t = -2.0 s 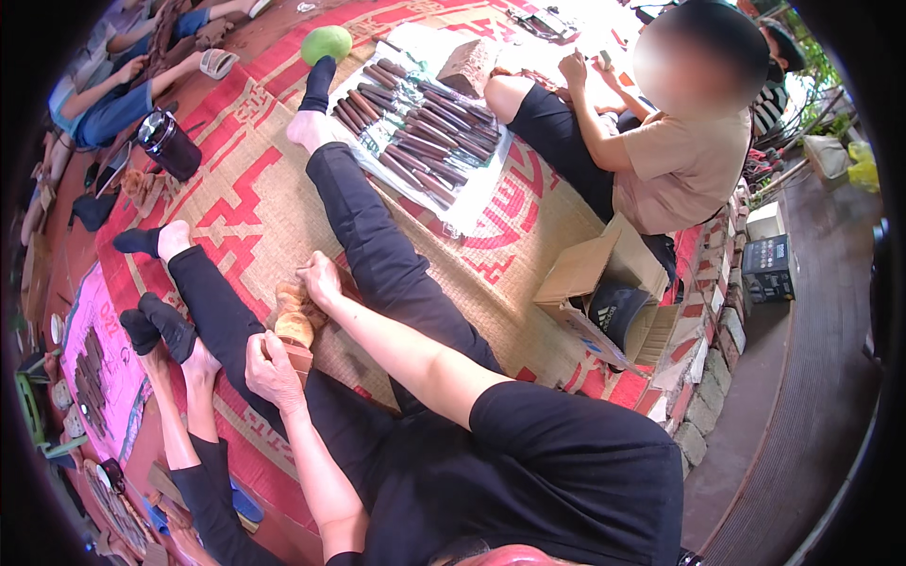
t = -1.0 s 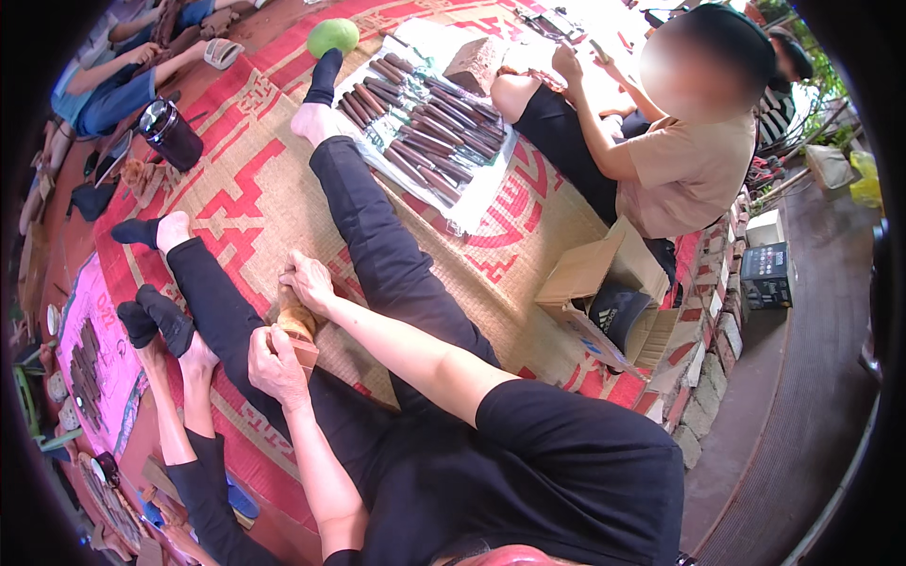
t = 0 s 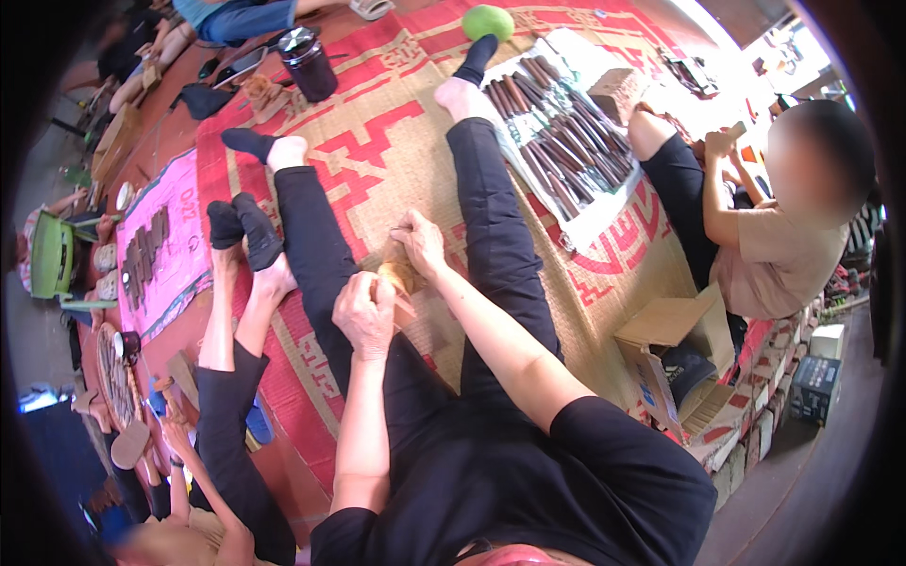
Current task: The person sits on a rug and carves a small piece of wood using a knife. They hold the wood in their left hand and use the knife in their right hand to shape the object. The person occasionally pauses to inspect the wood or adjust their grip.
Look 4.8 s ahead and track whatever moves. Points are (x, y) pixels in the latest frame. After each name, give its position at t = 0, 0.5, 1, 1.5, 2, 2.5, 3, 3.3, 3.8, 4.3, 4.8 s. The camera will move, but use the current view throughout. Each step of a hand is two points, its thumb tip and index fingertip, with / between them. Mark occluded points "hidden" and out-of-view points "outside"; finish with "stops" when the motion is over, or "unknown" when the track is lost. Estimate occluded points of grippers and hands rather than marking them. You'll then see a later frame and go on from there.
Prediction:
small carving blade: (398, 231) (407, 229) (410, 232) (427, 225) (428, 227) (430, 227) (424, 224) (415, 235) (416, 237) (409, 235) (409, 233)
right hand: (390, 233)/(400, 229) (399, 233)/(409, 228) (404, 236)/(414, 236) (419, 228)/(428, 231) (419, 225)/(428, 229) (419, 226)/(428, 230) (419, 228)/(428, 230) (412, 235)/(423, 236) (413, 237)/(422, 238) (403, 238)/(413, 235) (404, 235)/(416, 235)

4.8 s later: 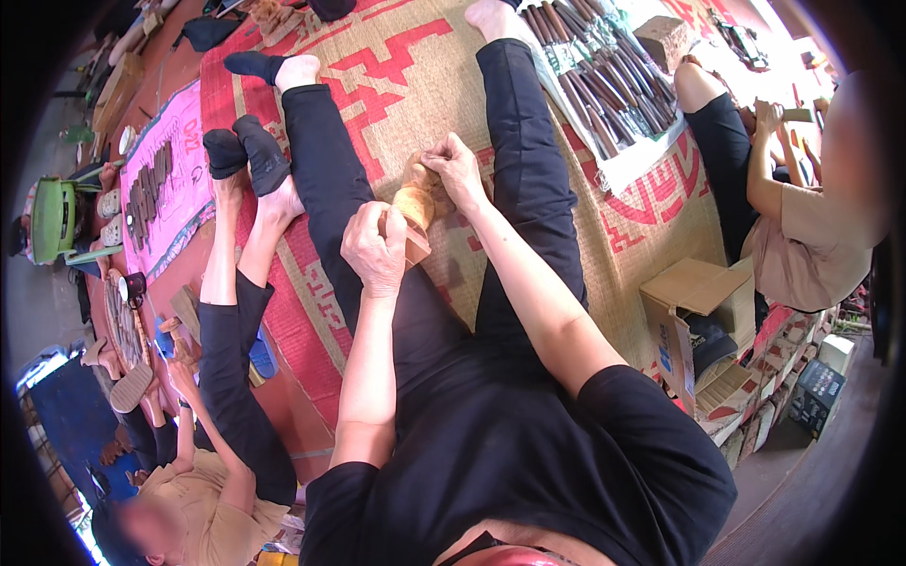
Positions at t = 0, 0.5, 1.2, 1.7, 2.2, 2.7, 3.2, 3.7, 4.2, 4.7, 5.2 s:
left hand: (390, 207)/(388, 213) (399, 204)/(394, 209) (400, 206)/(394, 209) (408, 203)/(401, 208) (401, 202)/(396, 206) (403, 202)/(398, 207) (402, 200)/(396, 204) (404, 200)/(398, 203) (396, 195)/(392, 199) stops
right hand: (426, 157)/(438, 158) (426, 158)/(441, 158) (424, 143)/(437, 145) (420, 143)/(432, 140) (421, 149)/(436, 146) (420, 151)/(435, 149) (420, 153)/(435, 152) (420, 151)/(436, 151) (427, 158)/(439, 159) stops

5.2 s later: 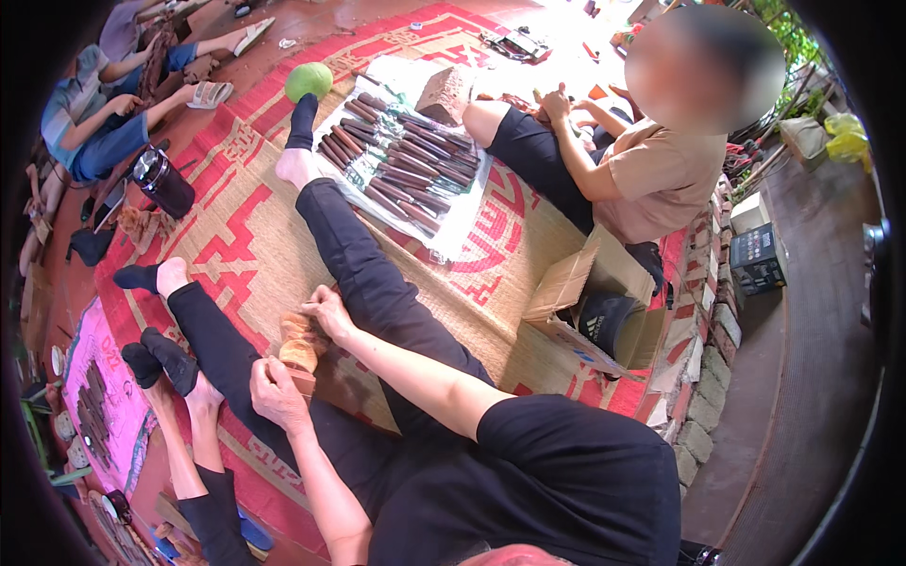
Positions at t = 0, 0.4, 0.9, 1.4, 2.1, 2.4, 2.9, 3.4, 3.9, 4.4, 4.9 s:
small carving blade: (307, 304) (314, 298) (310, 302) (309, 302) (315, 299) (305, 312) (314, 300) (305, 306) (311, 307) (320, 289) (311, 291)

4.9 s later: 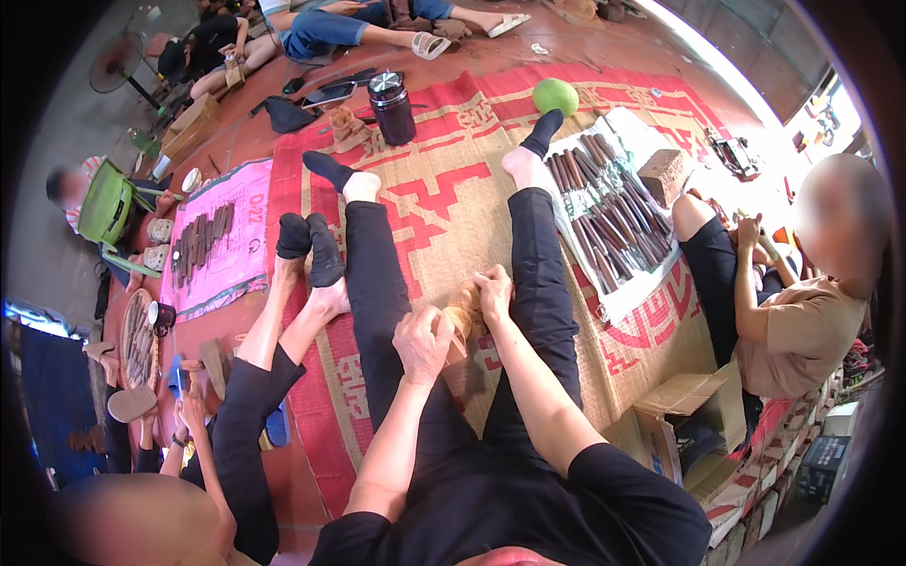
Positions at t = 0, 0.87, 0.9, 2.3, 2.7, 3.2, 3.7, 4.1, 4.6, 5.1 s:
left hand: (444, 315)/(439, 320) (454, 319)/(448, 323) (453, 318)/(447, 323) (438, 317)/(434, 321) (416, 302)/(412, 307) (453, 328)/(437, 313) (451, 328)/(424, 326) (455, 326)/(443, 332) (451, 332)/(441, 336) (456, 335)/(444, 340)

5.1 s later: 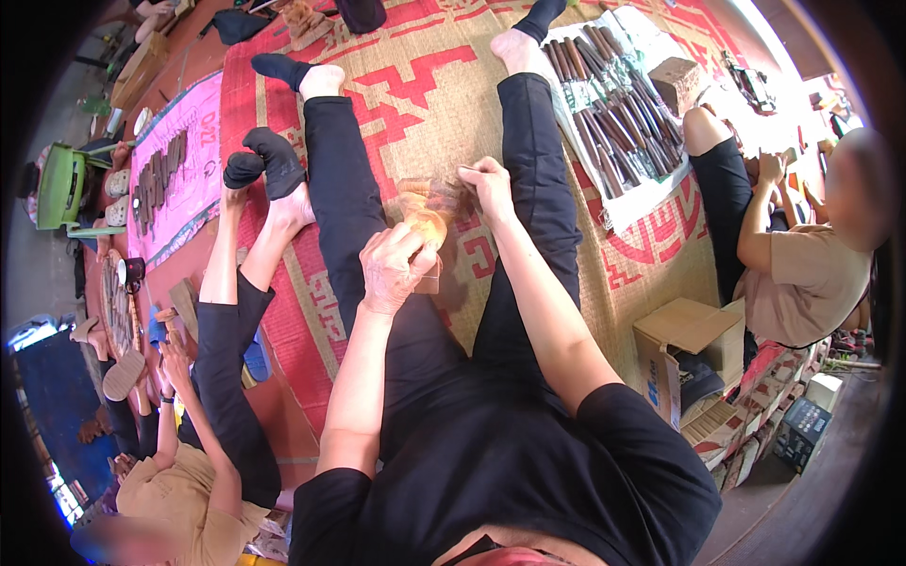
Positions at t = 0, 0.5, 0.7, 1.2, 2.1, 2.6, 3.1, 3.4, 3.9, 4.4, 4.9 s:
small carving blade: (464, 168) (459, 168) (446, 174) (443, 176) (453, 171) (458, 170) (461, 168) (446, 174) (454, 181) (458, 174) (459, 166)
left hand: (437, 243)/(423, 248) (447, 237)/(431, 243) (443, 240)/(428, 246) (446, 240)/(430, 244) (439, 237)/(426, 241) (438, 237)/(425, 243) (430, 227)/(418, 233) (420, 219)/(412, 226) (426, 225)/(414, 230) (424, 225)/(413, 231) (434, 229)/(421, 235)
right hand: (456, 174)/(465, 176) (454, 168)/(466, 168) (443, 176)/(450, 175) (437, 177)/(447, 174) (447, 173)/(455, 174) (453, 174)/(461, 176) (454, 172)/(464, 176) (437, 176)/(454, 176) (450, 178)/(460, 180) stops

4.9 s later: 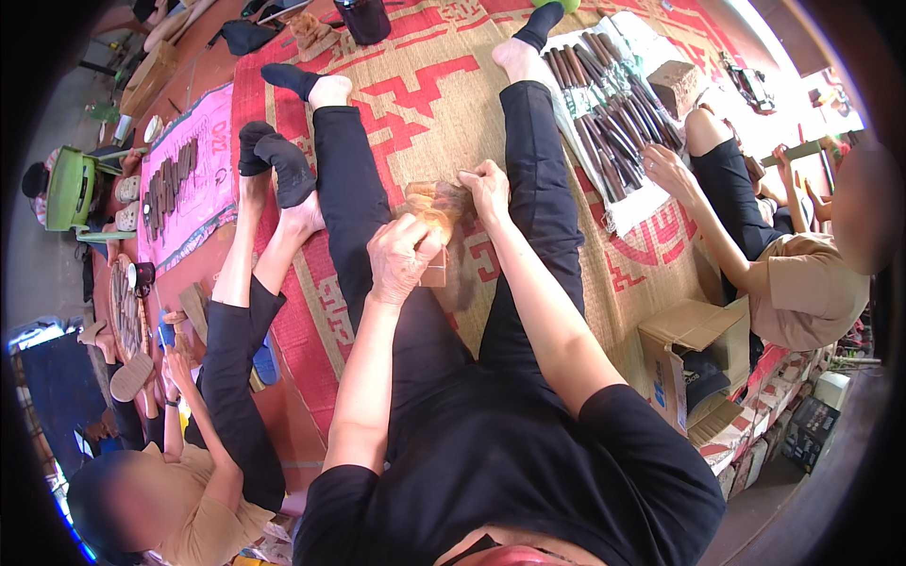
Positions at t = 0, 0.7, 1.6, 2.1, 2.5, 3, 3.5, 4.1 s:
carved wooden piece: (432, 224) (436, 219) (264, 202) (242, 152) (391, 139) (430, 162) (452, 206) (452, 210)
small carving blade: (466, 173) (488, 139) (784, 322) (675, 165) (517, 121) (483, 137) (488, 143) (485, 168)
left hand: (442, 233)/(429, 239) (414, 208)/(407, 219) (166, 218)/(204, 190) (85, 148)/(147, 127) (377, 68)/(354, 96) (444, 174)/(422, 165) (462, 264)/(452, 241) (460, 261)/(452, 241)
right hand: (459, 178)/(471, 178) (480, 144)/(491, 148) (804, 308)/(795, 317) (673, 166)/(678, 172) (517, 119)/(528, 123) (484, 136)/(491, 139) (488, 145)/(491, 147) (485, 169)/(495, 171)

